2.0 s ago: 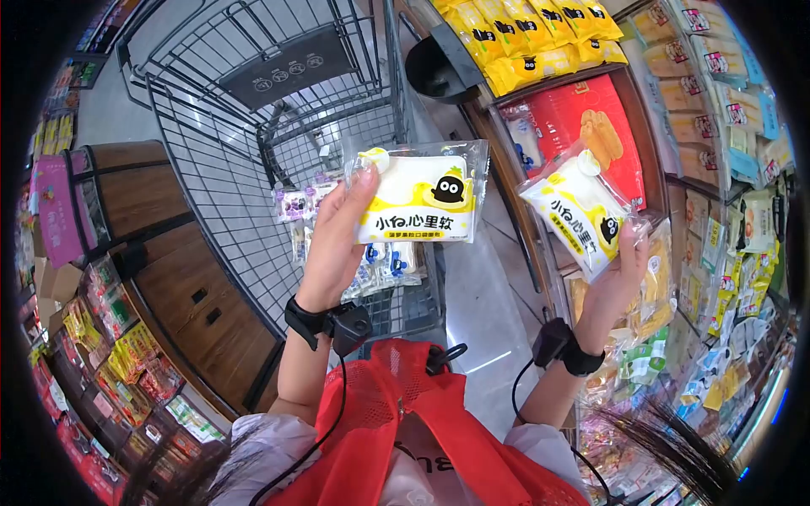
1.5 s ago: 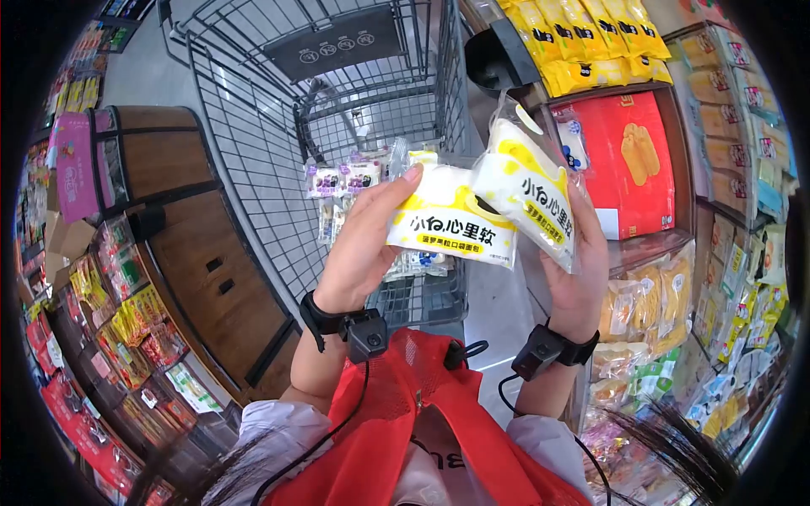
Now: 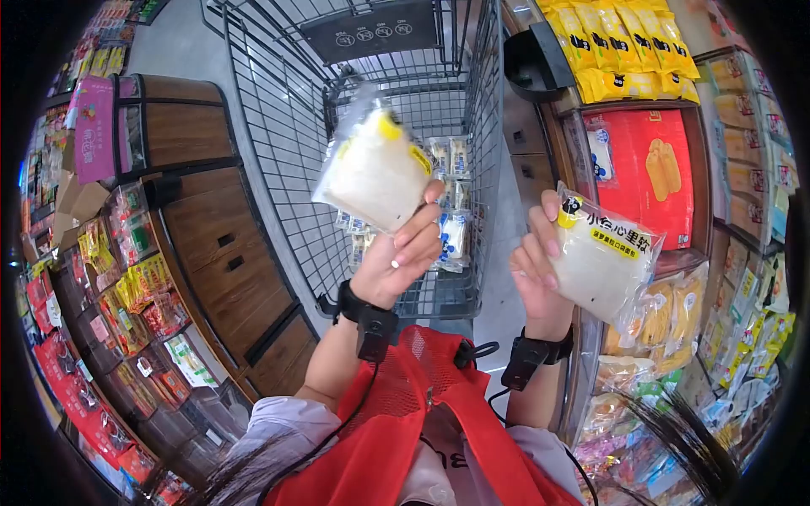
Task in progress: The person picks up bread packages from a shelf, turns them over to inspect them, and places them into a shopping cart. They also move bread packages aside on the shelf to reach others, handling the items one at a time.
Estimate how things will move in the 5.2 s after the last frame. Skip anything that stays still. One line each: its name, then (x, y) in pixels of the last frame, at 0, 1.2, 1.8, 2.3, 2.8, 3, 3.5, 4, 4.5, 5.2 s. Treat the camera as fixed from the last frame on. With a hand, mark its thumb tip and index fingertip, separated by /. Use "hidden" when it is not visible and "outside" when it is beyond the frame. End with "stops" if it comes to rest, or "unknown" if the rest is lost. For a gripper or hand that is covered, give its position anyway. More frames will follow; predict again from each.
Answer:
yellow and white bread package: (375, 167) (452, 205) (423, 159) (439, 117) (440, 123) stops
yellow and white bread package: (602, 257) (452, 210) (424, 152) (442, 116) (446, 119) (446, 119) hidden hidden hidden hidden
blue and white bread package: (600, 157) (600, 157) (600, 157) (600, 157) (600, 157) (635, 163) (553, 359) hidden outside outside
left hand: (417, 188)/(429, 197) (400, 179)/(411, 183) (420, 167)/(410, 146) (439, 125)/(427, 114) (432, 128)/(407, 111) (436, 109)/(436, 96) (512, 342)/(541, 270) unknown
right hand: (582, 211)/(558, 216) (506, 180)/(495, 188) (471, 152)/(468, 149) (606, 180)/(622, 165) (617, 174)/(620, 173) (659, 168)/(652, 175) (677, 358)/(653, 364) unknown

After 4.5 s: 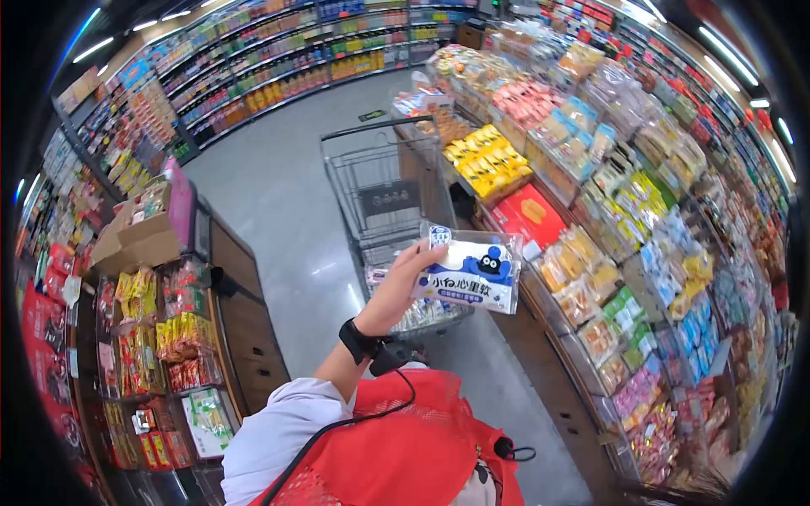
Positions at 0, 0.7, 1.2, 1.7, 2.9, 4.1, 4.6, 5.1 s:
blue and white bread package: (470, 271) (537, 290) (493, 316) (452, 326) (508, 310) (390, 211) (398, 249) (396, 251)
left hand: (435, 248)/(447, 247) (517, 263)/(529, 261) (466, 295)/(475, 293) (420, 309)/(433, 301) (468, 285)/(484, 279) (380, 209)/(382, 215) (390, 249)/(384, 250) (405, 263)/(406, 258)

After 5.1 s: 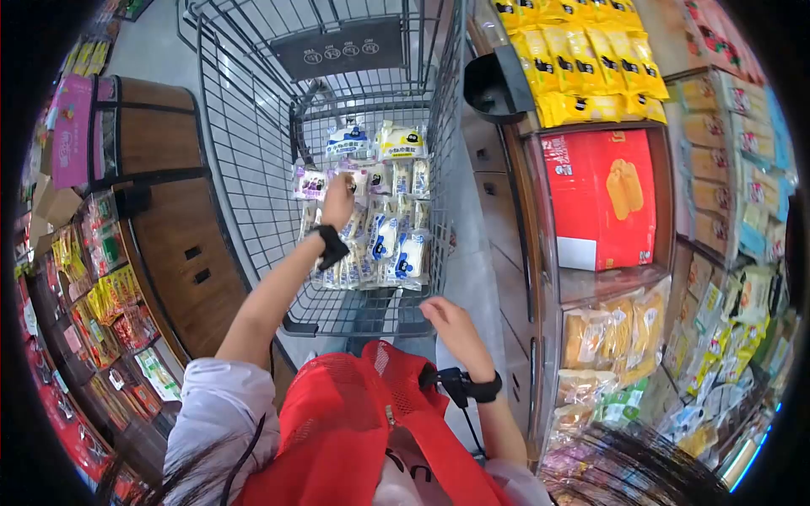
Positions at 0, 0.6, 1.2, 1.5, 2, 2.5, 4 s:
blue and white bread package: (382, 237) (386, 234) (368, 229) (323, 244) (421, 249) (613, 206) (556, 171)
blue and white bread package: (409, 256) (411, 252) (408, 247) (390, 252) (466, 262) (623, 209) (561, 172)
left hand: (346, 190)/(349, 179) (386, 244)/(369, 244) (372, 249)/(355, 231) (321, 243)/(325, 236) (440, 283)/(437, 253) (515, 252)/(519, 261) (471, 229)/(482, 235)
right hand: (427, 307)/(428, 305) (400, 266)/(413, 246) (401, 264)/(416, 254) (383, 270)/(396, 259) (440, 307)/(483, 265) (621, 225)/(635, 204) (572, 163)/(579, 157)

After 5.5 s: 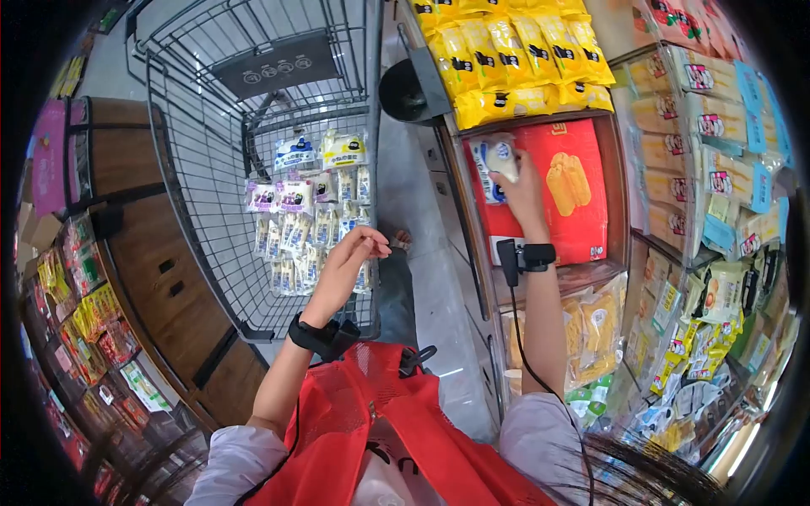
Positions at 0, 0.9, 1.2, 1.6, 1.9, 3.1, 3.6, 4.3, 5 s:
blue and white bread package: (499, 166) (488, 167) (514, 177) (467, 209) (431, 246) (492, 175) stops
purple and white bread package: (295, 196) (295, 196) (295, 196) (295, 196) (295, 196) (295, 192) (307, 187) (315, 239) (316, 228)
left hand: (370, 239)/(384, 243) (268, 210)/(266, 208) (291, 212)/(288, 212) (333, 229)/(335, 228) (296, 213)/(298, 206) (280, 200)/(284, 179) (288, 220)/(290, 196) (309, 240)/(316, 222) (318, 174)/(313, 157)
right hand: (491, 176)/(510, 155) (482, 173)/(501, 174) (512, 181)/(530, 178) (486, 206)/(484, 186) (447, 228)/(441, 224) (479, 177)/(493, 162) (481, 182)/(491, 161) (491, 162)/(502, 156) (507, 180)/(517, 169)

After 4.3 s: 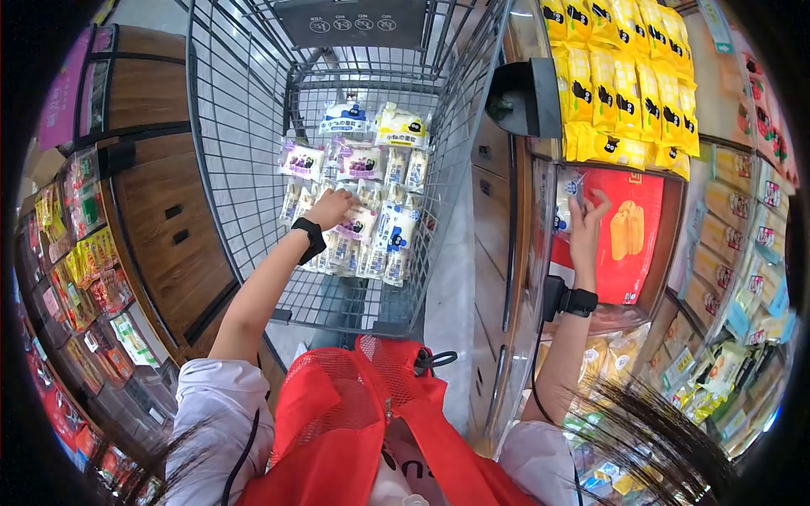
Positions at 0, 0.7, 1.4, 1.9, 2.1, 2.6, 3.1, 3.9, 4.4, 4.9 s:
yellow and white bread package: (402, 126) (402, 126) (399, 131) (401, 140) (404, 140) (410, 216) (606, 286) (602, 206) (601, 204) (595, 207)
yellow and white bread package: hidden hidden hidden hidden hidden (412, 228) (604, 281) (614, 210) stops
left hand: (347, 221)/(358, 202) (371, 151)/(370, 130) (391, 139)/(388, 109) (397, 151)/(392, 129) (402, 155)/(396, 128) (392, 240)/(400, 194) (614, 294)/(651, 280) (584, 225)/(594, 209) (581, 235)/(585, 227) (311, 175)/(310, 165)
right hand: (576, 197)/(583, 192) (589, 223)/(598, 213) (584, 265)/(588, 252) (577, 258)/(580, 248) (575, 266)/(576, 256) (485, 300)/(544, 235) (593, 303)/(604, 279) (613, 231)/(620, 236) (601, 234)/(604, 238) (578, 252)/(579, 248)

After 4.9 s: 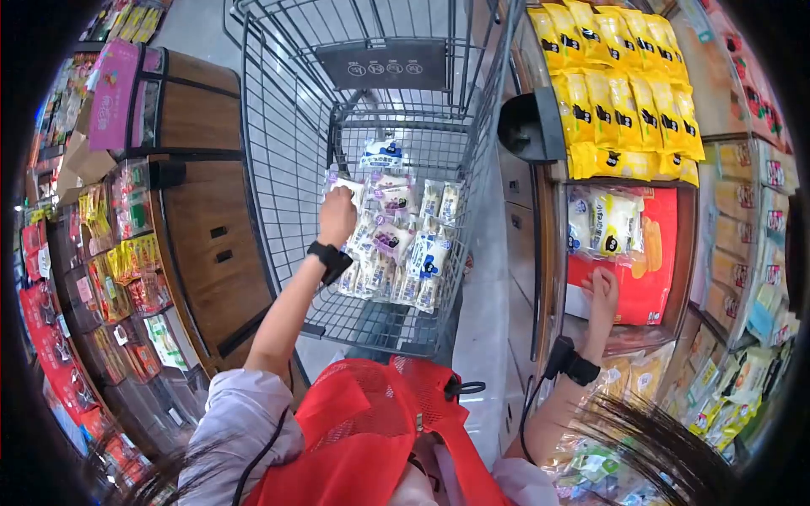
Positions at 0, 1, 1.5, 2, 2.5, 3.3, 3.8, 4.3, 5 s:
purple and white bread package: (347, 191) (351, 200) (348, 200) (368, 186) (482, 336) (688, 240) (688, 240) (685, 233) (682, 237)
purple and white bread package: hidden hidden (347, 206) (354, 194) (413, 292) (618, 301) (682, 252) (676, 235) (673, 238)
left hand: (351, 202)/(351, 193) (342, 182)/(344, 177) (331, 205)/(339, 186) (335, 197)/(336, 195) (393, 317)/(385, 305) (624, 258)/(622, 265) (656, 220)/(669, 214) (644, 224)/(661, 222) (647, 218)/(655, 220)
right hand: (597, 271)/(598, 267) (573, 295)/(573, 287) (575, 302)/(573, 294) (510, 292)/(518, 275) (517, 322)/(526, 303) (675, 274)/(689, 276) (678, 266)/(682, 262) (674, 251)/(673, 263) (667, 259)/(672, 269)

